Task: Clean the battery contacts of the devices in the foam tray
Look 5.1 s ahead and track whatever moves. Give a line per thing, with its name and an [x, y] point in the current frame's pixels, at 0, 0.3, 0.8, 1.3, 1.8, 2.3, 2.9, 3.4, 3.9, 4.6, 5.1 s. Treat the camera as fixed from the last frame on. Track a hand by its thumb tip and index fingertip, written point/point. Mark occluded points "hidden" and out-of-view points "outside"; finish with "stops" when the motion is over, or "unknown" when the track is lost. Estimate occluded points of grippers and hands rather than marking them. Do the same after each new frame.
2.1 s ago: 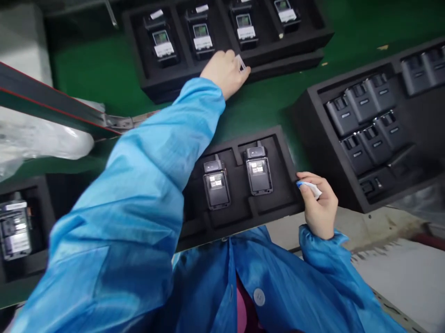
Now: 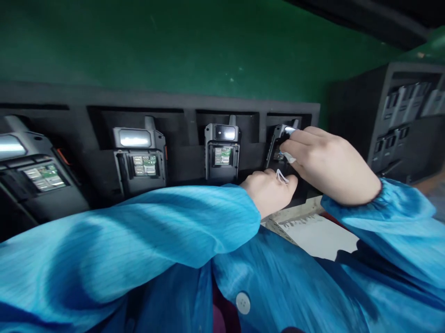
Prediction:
white and blue cleaning cloth: [289, 157] [290, 157] [322, 151] [294, 157] [291, 157] [291, 159] [305, 161] [235, 161] [228, 157] [295, 151] [236, 228]
bunch of white rectangular gaskets: [282, 177] [284, 175] [287, 181] [288, 174] [292, 172] [292, 172] [235, 205] [228, 185] [234, 182] [237, 177] [147, 209]
left hand: [279, 181]/[278, 188] [281, 181]/[281, 187] [285, 187]/[286, 184] [284, 178]/[283, 181] [286, 179]/[285, 181] [284, 179]/[283, 182] [244, 203]/[246, 200] [227, 189]/[237, 177] [231, 189]/[239, 178] [235, 188]/[247, 169] [222, 225]/[209, 221]
right hand: [292, 154]/[289, 158] [297, 152]/[294, 156] [317, 153]/[307, 148] [295, 155]/[287, 152] [293, 153]/[283, 152] [291, 155]/[284, 153] [290, 162]/[293, 156] [239, 157]/[237, 161] [236, 153]/[233, 158] [278, 153]/[279, 151] [241, 221]/[239, 207]

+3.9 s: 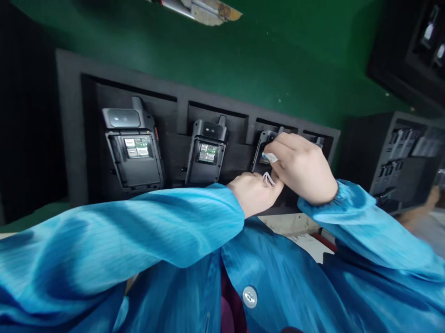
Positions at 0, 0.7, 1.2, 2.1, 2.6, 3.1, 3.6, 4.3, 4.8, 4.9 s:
white and blue cleaning cloth: [270, 157] [340, 157] [294, 204] [250, 228] [264, 231] [270, 225] [235, 224] [249, 237] [262, 239] [271, 225]
bunch of white rectangular gaskets: [268, 179] [269, 176] [237, 179] hidden hidden hidden hidden [184, 217] [214, 209] [198, 202]
left hand: [268, 183]/[270, 177] [268, 184]/[277, 171] [287, 200]/[270, 199] [254, 210]/[229, 212] [247, 203]/[227, 205] [258, 229]/[241, 230] [216, 228]/[219, 232] [259, 253]/[248, 221] [249, 243]/[245, 241] [234, 224]/[234, 210]
right hand: [279, 155]/[274, 158] [326, 157]/[327, 156] [305, 197]/[297, 191] [258, 241]/[263, 210] [279, 209]/[276, 207] [281, 207]/[275, 189] [253, 240]/[246, 220] [253, 236]/[254, 230] [258, 251]/[256, 251] [258, 225]/[254, 224]

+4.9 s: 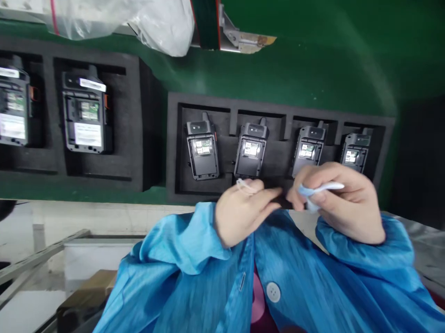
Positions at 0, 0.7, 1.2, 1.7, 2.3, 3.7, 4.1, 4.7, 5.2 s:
white and blue cleaning cloth: [316, 192] [270, 155] [274, 155] [280, 148] [226, 150] [247, 67] [214, 87] stops
bunch of white rectangular gaskets: [245, 186] [250, 177] [254, 177] [251, 176] [203, 180] [205, 175] [199, 188] [261, 217] [298, 188]
left hand: [278, 203]/[276, 194] [251, 174]/[255, 161] [255, 174]/[256, 163] [254, 175]/[258, 162] [215, 178]/[212, 162] [214, 177]/[217, 160] [230, 204]/[228, 187] [300, 286]/[280, 278] [282, 195]/[290, 179]
right hand: [304, 195]/[301, 192] [263, 154]/[256, 151] [265, 153]/[258, 151] [272, 149]/[260, 144] [213, 148]/[206, 147] [218, 81]/[208, 67] [218, 97]/[192, 51] [263, 206]/[263, 208] [316, 186]/[312, 189]

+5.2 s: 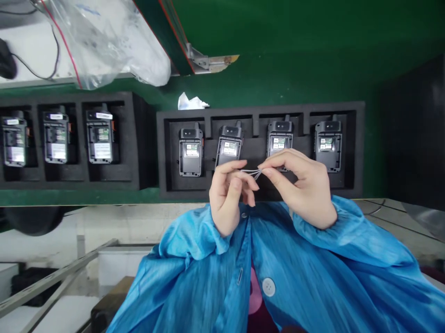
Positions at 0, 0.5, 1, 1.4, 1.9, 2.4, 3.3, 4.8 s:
bunch of white rectangular gaskets: [250, 173] [266, 170] [268, 144] [312, 139] [307, 142] [305, 143] [306, 143] [278, 155]
white rectangular gasket: hidden hidden [345, 144] [328, 141] stops
left hand: [236, 181]/[242, 166] [257, 169]/[254, 153] [272, 151]/[284, 130] [322, 161]/[325, 157] [314, 160]/[325, 148] [312, 163]/[321, 147] [317, 168]/[324, 142] [302, 188]/[299, 166]
right hand: [265, 170]/[264, 173] [287, 166]/[282, 166] [360, 144]/[357, 145] [341, 137]/[338, 139] [341, 136]/[340, 135] [341, 161]/[332, 150] [331, 158]/[335, 137] [327, 164]/[334, 141]

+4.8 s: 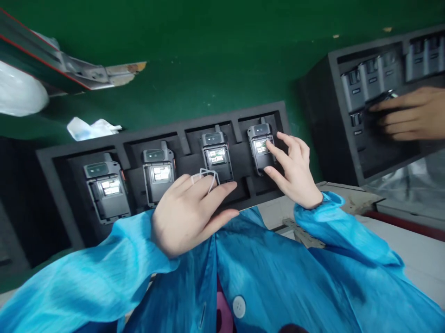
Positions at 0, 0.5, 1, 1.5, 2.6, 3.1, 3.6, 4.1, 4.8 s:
bunch of white rectangular gaskets: [207, 179] [190, 207] [176, 205] hidden [193, 164] [193, 165] [190, 157] [189, 157] [194, 167]
white rectangular gasket: hidden hidden hidden [209, 182] [215, 157] stops
left hand: [235, 210]/[233, 184] [206, 249]/[220, 238] [135, 219]/[167, 252] [155, 179]/[185, 179] [215, 191]/[214, 161] [214, 191]/[210, 165] [220, 185]/[209, 154] [218, 184]/[208, 152] [218, 191]/[210, 165]
right hand: [266, 168]/[267, 144] [271, 169]/[272, 146] [200, 217]/[196, 212] [216, 176]/[220, 176] [225, 151]/[226, 146] [233, 172]/[224, 160] [230, 169]/[223, 149] [231, 170]/[224, 150] [233, 175]/[227, 158]

